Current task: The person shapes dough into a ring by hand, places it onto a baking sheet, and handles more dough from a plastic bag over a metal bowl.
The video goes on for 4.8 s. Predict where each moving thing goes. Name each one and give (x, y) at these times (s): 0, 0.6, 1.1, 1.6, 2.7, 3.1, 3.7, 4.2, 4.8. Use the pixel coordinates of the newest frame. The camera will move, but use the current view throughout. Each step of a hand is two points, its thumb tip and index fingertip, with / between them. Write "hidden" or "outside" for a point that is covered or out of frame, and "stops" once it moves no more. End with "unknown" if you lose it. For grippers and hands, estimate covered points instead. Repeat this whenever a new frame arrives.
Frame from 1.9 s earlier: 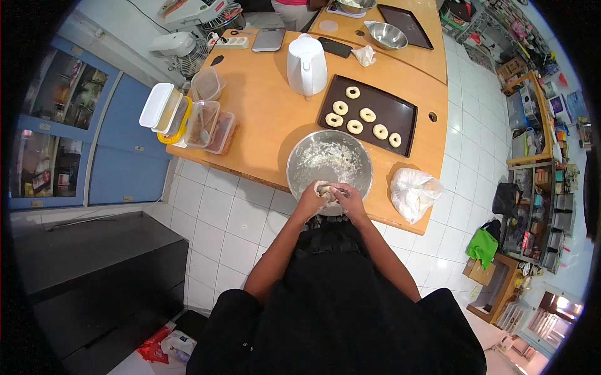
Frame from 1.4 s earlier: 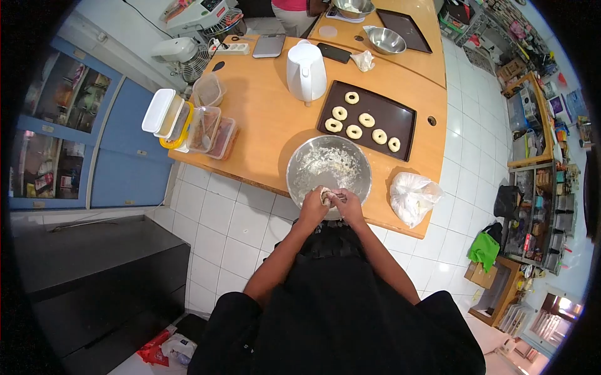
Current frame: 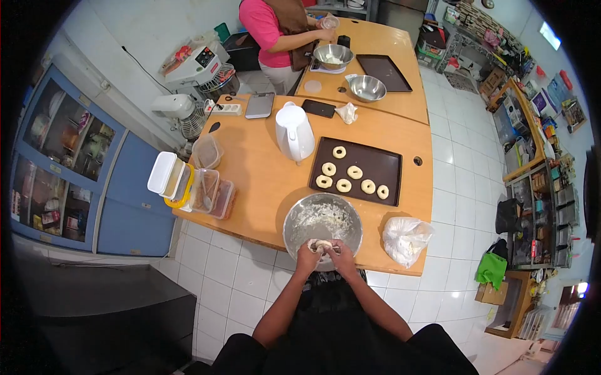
right hand: (327, 247)/(328, 243) (325, 245)/(326, 241) (324, 243)/(325, 240) (323, 241)/(326, 241) (328, 235)/(327, 235) (331, 235)/(328, 238) (324, 240)/(325, 238) (331, 238)/(328, 241) (328, 241)/(328, 240)

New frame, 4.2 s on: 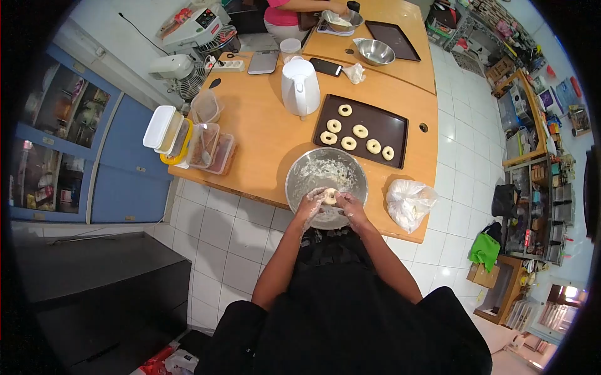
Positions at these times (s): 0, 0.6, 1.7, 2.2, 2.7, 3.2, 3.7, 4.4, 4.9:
ring of dough: (330, 197) (328, 199) (327, 201) (326, 200) (322, 200) (324, 199) (324, 200) (362, 164) (389, 136)
left hand: (326, 193)/(326, 189) (326, 196)/(330, 192) (325, 201)/(327, 192) (325, 202)/(322, 192) (320, 202)/(319, 195) (323, 200)/(324, 194) (323, 202)/(324, 193) (359, 160)/(361, 156) (386, 135)/(388, 131)
right hand: (337, 193)/(333, 197) (333, 197)/(332, 197) (336, 196)/(333, 198) (335, 195)/(331, 196) (330, 196)/(329, 196) (331, 195)/(329, 195) (329, 199)/(329, 197) (368, 164)/(367, 162) (391, 137)/(392, 136)

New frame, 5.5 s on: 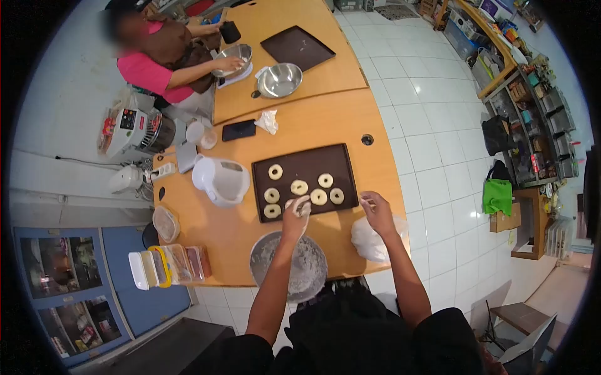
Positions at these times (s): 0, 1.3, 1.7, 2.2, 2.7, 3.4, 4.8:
small clear plastic bag with dough: (374, 242) (370, 248) (302, 275) (281, 267) (292, 271) (294, 272) (285, 263)
left hand: (308, 206)/(307, 199) (273, 279)/(273, 270) (288, 292)/(286, 269) (271, 285)/(275, 273) (281, 295)/(285, 285) (277, 286)/(283, 289) (268, 271)/(265, 263)
right hand: (361, 201)/(363, 194) (383, 251)/(383, 249) (304, 282)/(309, 274) (284, 263)/(288, 267) (303, 261)/(307, 263) (305, 262)/(311, 262) (299, 270)/(301, 265)

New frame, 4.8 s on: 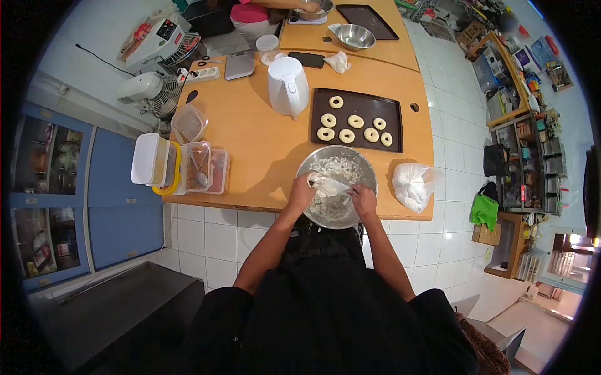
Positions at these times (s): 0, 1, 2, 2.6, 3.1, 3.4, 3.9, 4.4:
right hand: (349, 192)/(352, 188) (346, 189)/(351, 181) (350, 186)/(355, 176) (344, 190)/(346, 189) (348, 187)/(349, 188) stops

